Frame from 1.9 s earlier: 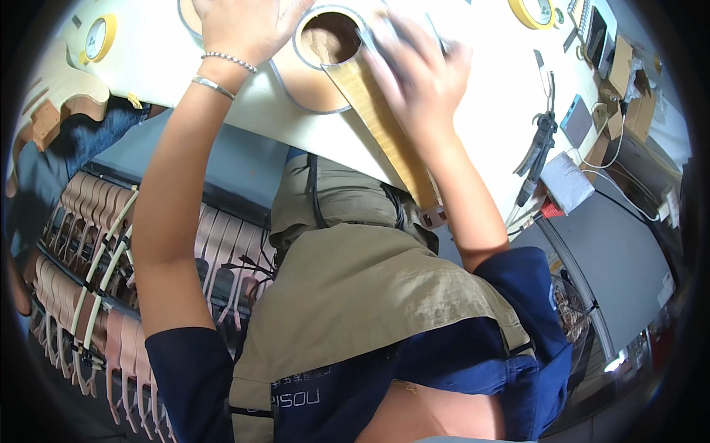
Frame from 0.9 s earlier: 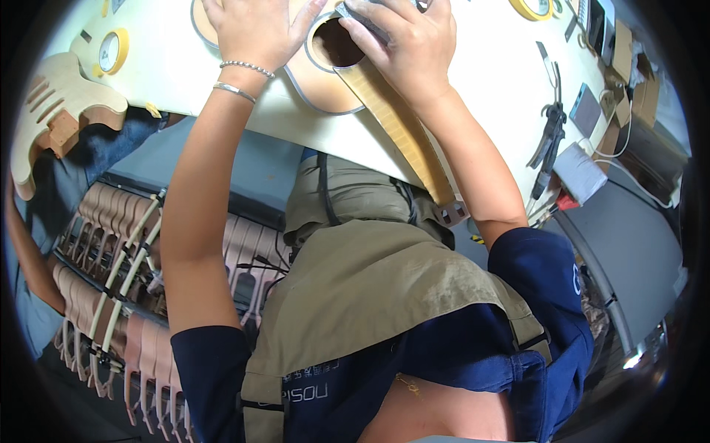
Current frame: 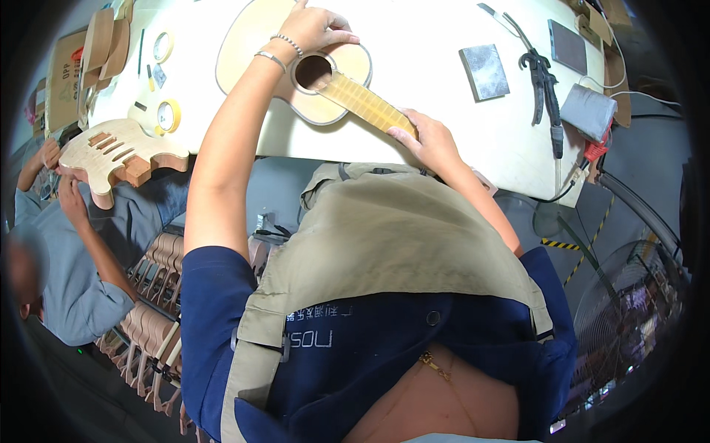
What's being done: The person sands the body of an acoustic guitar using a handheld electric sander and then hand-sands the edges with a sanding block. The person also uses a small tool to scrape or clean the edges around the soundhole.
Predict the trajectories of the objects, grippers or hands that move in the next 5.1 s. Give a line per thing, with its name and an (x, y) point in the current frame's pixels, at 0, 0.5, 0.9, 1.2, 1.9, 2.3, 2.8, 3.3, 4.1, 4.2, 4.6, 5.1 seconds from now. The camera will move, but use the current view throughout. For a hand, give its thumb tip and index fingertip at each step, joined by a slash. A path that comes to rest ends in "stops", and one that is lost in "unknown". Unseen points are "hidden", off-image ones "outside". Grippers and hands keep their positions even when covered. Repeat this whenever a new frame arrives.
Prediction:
thin metal scraper blade: hidden hidden hidden hidden hidden hidden (484, 20) (395, 53) (346, 64) (356, 71) (366, 78) (380, 84)
left hand: (357, 57)/(345, 40) (359, 79)/(368, 49) (365, 75)/(369, 50) (365, 81)/(371, 55) (365, 78)/(375, 57) (369, 82)/(373, 64) (378, 82)/(375, 66) (365, 82)/(315, 67) (375, 86)/(337, 70) stops
right hand: (387, 130)/(398, 114) (389, 131)/(400, 114) (388, 130)/(400, 115) (389, 131)/(401, 114) (389, 129)/(401, 118) (409, 51)/(414, 53) (480, 21)/(490, 18) (387, 59)/(386, 54) (359, 62)/(348, 59) (365, 65)/(354, 61) (377, 71)/(368, 70) (390, 77)/(380, 78)

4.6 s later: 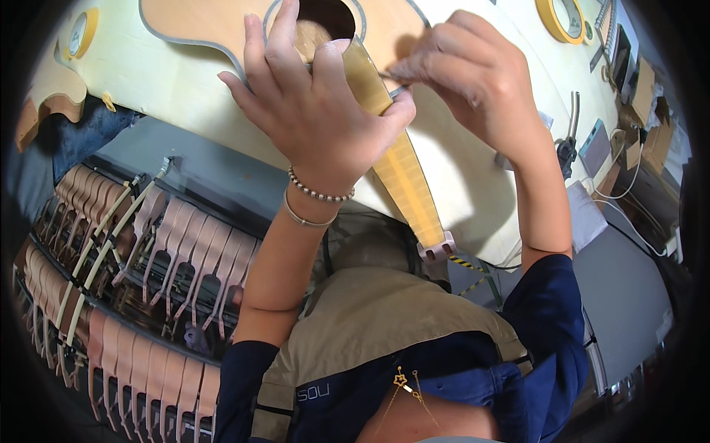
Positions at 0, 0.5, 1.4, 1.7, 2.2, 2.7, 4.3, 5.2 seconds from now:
gray sanding block: (527, 142) (527, 142) (527, 142) (527, 142) (527, 142) (527, 142) (527, 142) (431, 83)
thin metal scraper blade: (397, 75) (411, 96) (410, 85) (411, 99) (404, 77) (383, 29) (405, 94) (539, 26)
left hand: (389, 86)/(356, 34) (388, 90)/(355, 35) (388, 90)/(356, 31) (388, 92)/(356, 33) (384, 90)/(356, 33) (387, 91)/(355, 47) (386, 95)/(355, 40) outside
right hand: (419, 74)/(412, 67) (431, 93)/(419, 89) (433, 85)/(418, 77) (435, 95)/(419, 86) (433, 86)/(412, 75) (407, 38)/(389, 21) (433, 92)/(410, 86) (393, 111)/(390, 75)

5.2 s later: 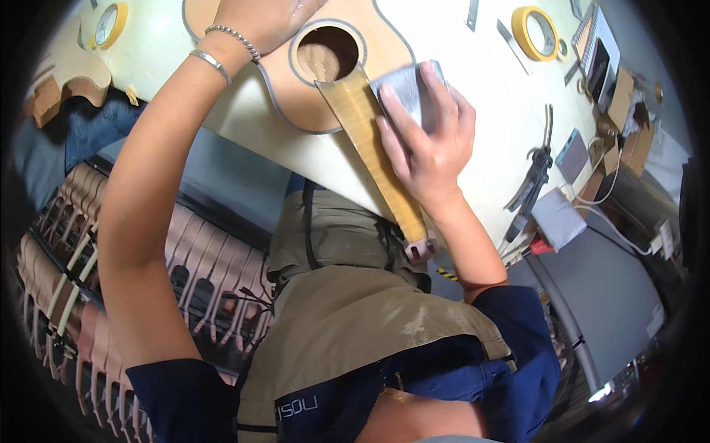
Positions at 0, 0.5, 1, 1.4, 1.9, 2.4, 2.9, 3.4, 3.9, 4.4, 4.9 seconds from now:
small acoustic guitar with taped fretboard: (327, 53) (325, 59) (327, 54) (328, 55) (327, 54) (324, 54) (325, 56) (326, 45) (329, 35) (323, 31) (336, 32)
gray sanding block: (410, 97) (403, 98) (422, 110) (387, 42) (374, 29) (424, 135) (389, 47) (503, 134) stops
left hand: outside outside outside outside outside outside outside (298, 32)/outside (349, 126)/(326, 85) (320, 118)/(317, 82) (413, 99)/(477, 142)
right hand: (382, 121)/(380, 92) (384, 125)/(379, 97) (403, 135)/(400, 106) (367, 76)/(355, 44) (356, 61)/(350, 31) (410, 148)/(407, 120) (367, 72)/(360, 44) (460, 153)/(480, 126) (387, 174)/(419, 136) (382, 169)/(413, 132) (446, 200)/(481, 194)

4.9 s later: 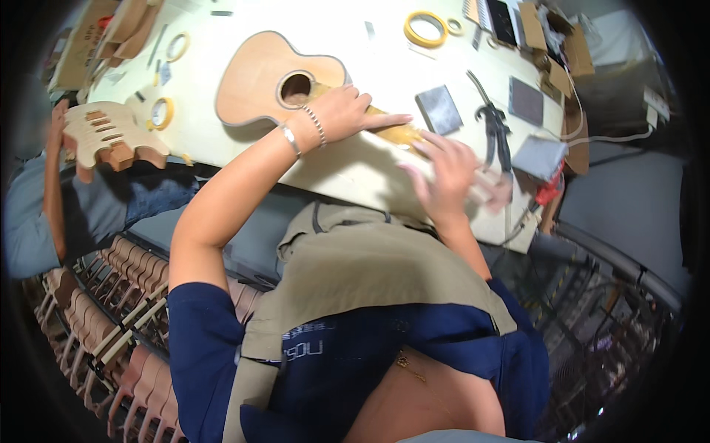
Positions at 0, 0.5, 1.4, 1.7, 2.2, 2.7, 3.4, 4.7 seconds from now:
small acoustic guitar with taped fretboard: (296, 90) (327, 125) (341, 150) (343, 151) (344, 151) (348, 148) (340, 146) (348, 146)
gray sanding block: (438, 110) (443, 102) (347, 105) (343, 99) (338, 99) (322, 74) (427, 106) (427, 106)
left hand: (357, 112)/(409, 119) (308, 64)/(267, 33) (290, 59)/(258, 38) (292, 60)/(260, 39) (293, 62)/(262, 41) (299, 57)/(266, 37) (266, 17)/(264, 28) outside
right hand: (401, 164)/(417, 143) (435, 115)/(451, 90) (341, 122)/(343, 108) (340, 121)/(342, 107) (342, 123)/(345, 110) (329, 94)/(330, 80) (336, 146)/(329, 97) (380, 138)/(353, 107)

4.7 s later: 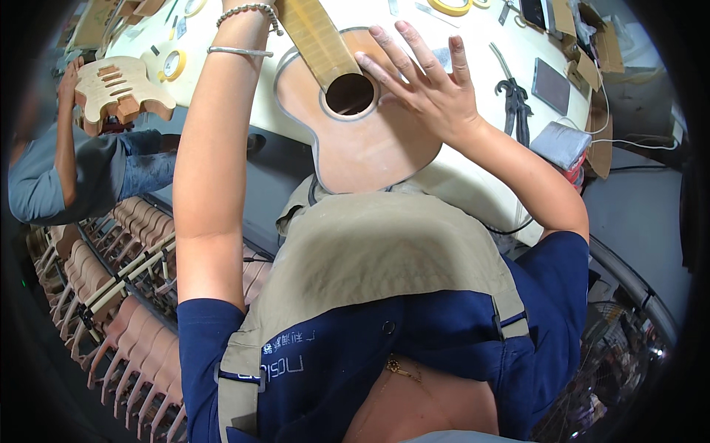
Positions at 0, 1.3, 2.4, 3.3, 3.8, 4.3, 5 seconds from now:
small acoustic guitar with taped fretboard: (349, 95) (357, 128) (381, 147) (383, 144) (362, 126) (317, 158) (253, 201)
gray sanding block: (437, 62) (440, 60) (370, 78) (359, 66) (481, 93) (477, 97) (477, 97)
left hand: outside (298, 20)/(294, 30) (304, 25)/(295, 32) (306, 22)/(301, 31) (269, 14)/(259, 20) (127, 92)/(106, 85) (98, 238)/(91, 233)
right hand: (386, 93)/(356, 53) (424, 67)/(432, 46) (361, 99)/(350, 81) (356, 85)/(343, 68) (469, 100)/(476, 83) (282, 137)/(280, 81) (251, 207)/(218, 164)

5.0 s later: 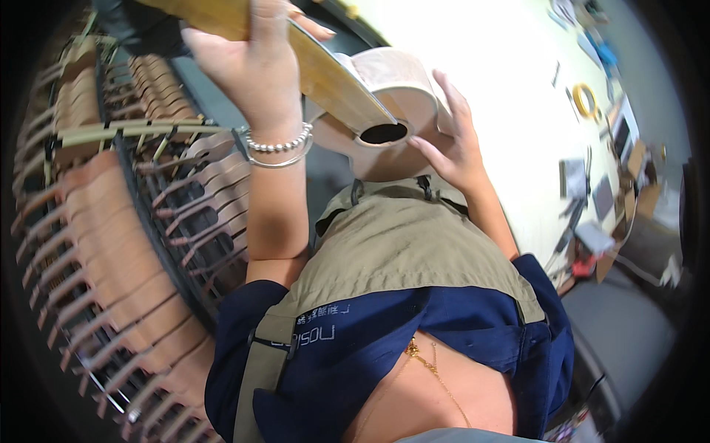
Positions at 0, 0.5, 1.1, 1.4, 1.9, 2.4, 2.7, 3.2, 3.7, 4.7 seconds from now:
small acoustic guitar with taped fretboard: (382, 131) (333, 134) (251, 140) (275, 149) (238, 145) (217, 164) (219, 164) (225, 162) (225, 162) hidden
small unfinished wooden guitar: hidden (209, 146) (209, 146) (209, 146) (209, 146) (209, 146) (209, 146) (209, 146) (210, 147) (270, 112)
left hand: outside (374, 121)/(364, 112) (221, 119)/(211, 117) (241, 142)/(242, 152) (217, 159)/(216, 166) (198, 179)/(197, 185) (191, 188)/(192, 191) (192, 190)/(201, 193) (186, 166)/(183, 169) (138, 101)/(176, 82)
right hand: (414, 134)/(438, 77) (339, 107)/(329, 70) (203, 152)/(197, 116) (226, 124)/(224, 106) (248, 94)/(249, 85) (256, 94)/(256, 85) (265, 96)/(266, 87) (267, 95)/(268, 87) (272, 101)/(275, 92) (328, 154)/(375, 122)

